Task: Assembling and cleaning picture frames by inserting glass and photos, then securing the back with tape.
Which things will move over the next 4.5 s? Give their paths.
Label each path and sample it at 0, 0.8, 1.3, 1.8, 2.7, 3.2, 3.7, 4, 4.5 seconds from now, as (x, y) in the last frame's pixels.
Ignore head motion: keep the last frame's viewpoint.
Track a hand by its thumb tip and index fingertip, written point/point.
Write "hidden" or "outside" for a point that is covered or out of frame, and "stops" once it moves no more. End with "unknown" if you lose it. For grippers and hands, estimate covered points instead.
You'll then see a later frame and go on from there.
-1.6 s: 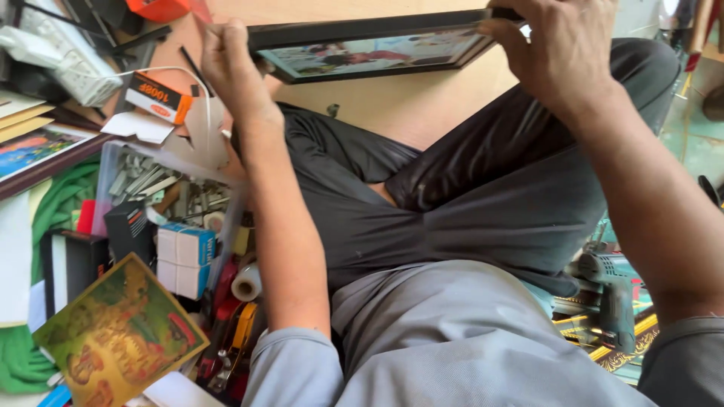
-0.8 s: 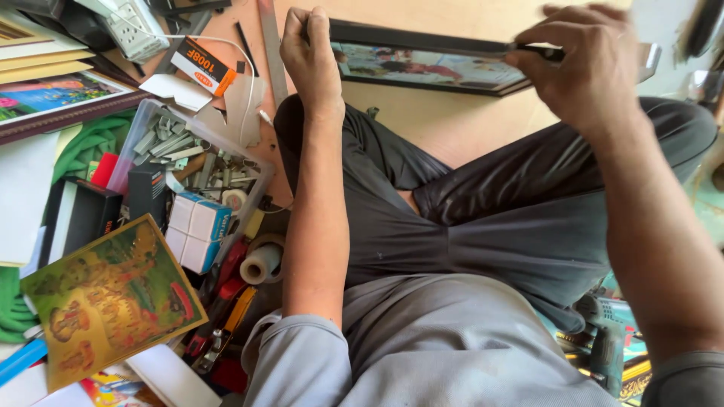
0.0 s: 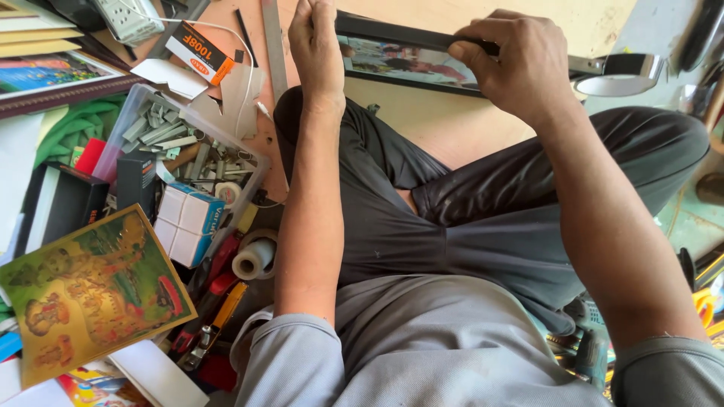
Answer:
black picture frame with photo: (413, 59) (496, 60) (481, 64) (490, 64) (415, 45) (450, 37) (510, 33) (432, 20) (510, 31)
roll of black tape: (620, 75) (620, 75) (620, 75) (620, 75) (620, 75) (648, 55) (680, 32) (674, 12) outside
left hand: outside/(341, 18) (310, 18)/outside (309, 32)/(339, 10) (314, 32)/outside outside outside outside (523, 17)/outside outside
right hand: (455, 49)/(463, 42) (383, 38)/(386, 33) (351, 39)/(354, 26) (343, 33)/(347, 32) (444, 26)/outside (616, 45)/(613, 24) (611, 46)/(647, 5) (639, 25)/outside outside

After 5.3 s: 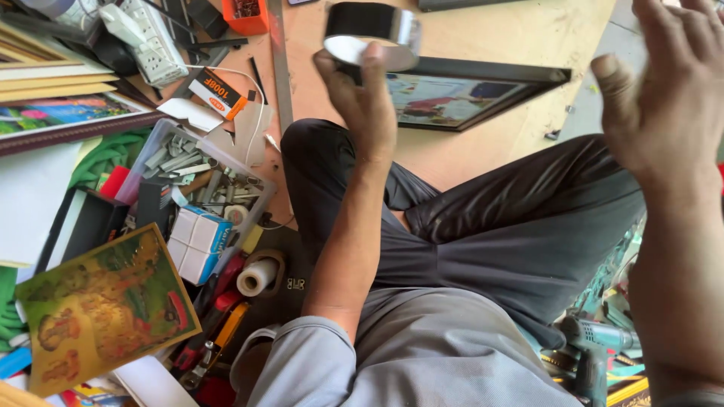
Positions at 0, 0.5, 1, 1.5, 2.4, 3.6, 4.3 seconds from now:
black picture frame with photo: (455, 95) (444, 115) (454, 109) (453, 110) (454, 106) (487, 101) (503, 99)
roll of black tape: (371, 36) (394, 65) (557, 111) hidden hidden hidden (633, 121)
left hand: (370, 51)/(351, 52) (405, 71)/(385, 67) (359, 101)/(387, 79) (365, 92)/(385, 83) (367, 73)/(387, 65) (448, 85)/(443, 47) (437, 79)/(443, 52)
right hand: (596, 83)/(642, 17) (421, 80)/(412, 24) (540, 111)/(528, 91) (533, 118)/(481, 101) (524, 106)/(479, 87) unknown

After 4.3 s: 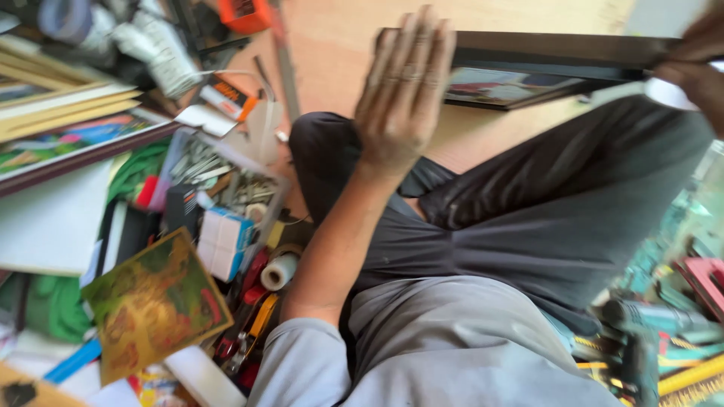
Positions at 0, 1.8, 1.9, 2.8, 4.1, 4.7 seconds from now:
black picture frame with photo: (520, 77) (449, 67) (459, 64) (478, 51) (478, 62) (472, 75)
roll of black tape: (681, 81) hidden (658, 70) (626, 53) hidden hidden
left hand: (446, 59)/(449, 30) (596, 63)/(654, 15) (601, 73)/(651, 25) (389, 15)/outside (378, 3)/(396, 20) (380, 12)/(396, 29)

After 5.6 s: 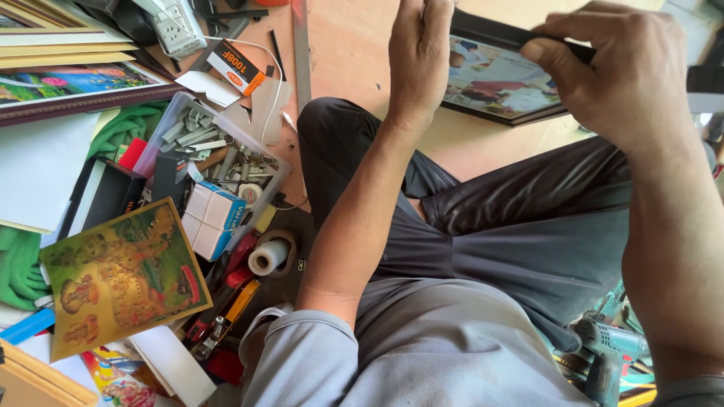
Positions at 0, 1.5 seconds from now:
black picture frame with photo: (507, 72) (485, 81)
left hand: outside/(454, 7) (436, 7)/outside
right hand: (535, 54)/(550, 37) (463, 26)/(456, 9)

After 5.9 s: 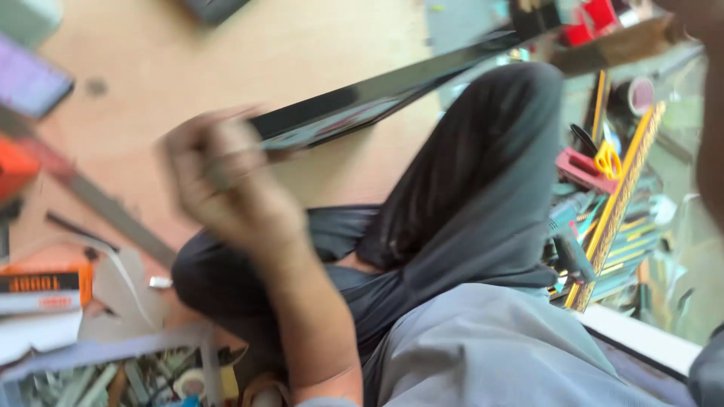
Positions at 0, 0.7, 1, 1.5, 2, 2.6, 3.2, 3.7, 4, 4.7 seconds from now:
black picture frame with photo: (345, 115) (358, 99) (348, 73) (333, 72) (284, 80) (337, 89) (330, 81) (309, 68) (302, 97) (320, 104)
dark-handled pliers: hidden (598, 130) (602, 137) (652, 207) (681, 205) (631, 164) (612, 174) (660, 188) stops
left hand: (220, 129)/(220, 117) (241, 89)/(196, 38) (231, 45)/outside (206, 44)/outside (128, 83)/(87, 11) (198, 46)/outside (196, 27)/outside (166, 21)/outside (106, 47)/outside (130, 57)/(166, 63)
right hand: (644, 8)/(645, 10) (598, 158)/(620, 161) (581, 162)/(608, 160) (653, 216)/(661, 209) (680, 210)/(693, 212) (602, 156)/(626, 162) (600, 180)/(616, 175) (595, 174)/(611, 172) (580, 90)/(619, 83) (610, 44)/(623, 23)

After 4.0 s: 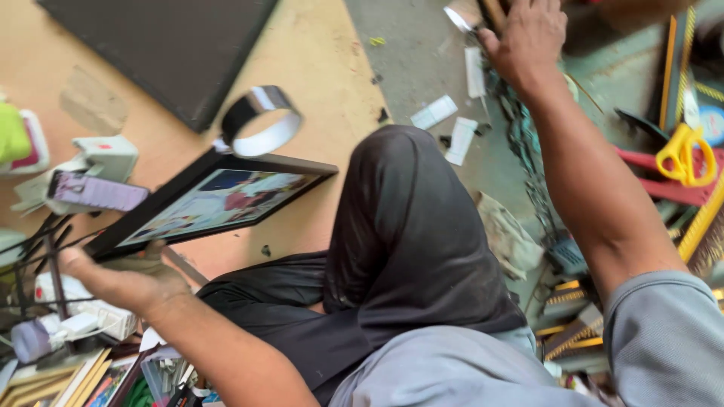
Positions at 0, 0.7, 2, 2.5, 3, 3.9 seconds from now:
black picture frame with photo: (215, 201) (222, 202) (215, 186) (222, 187) (232, 188) (254, 188)
left hand: (60, 258)/(81, 217) (74, 254)/(108, 239) (108, 262)/(119, 226) unknown
right hand: (484, 35)/(518, 4) outside outside outside unknown

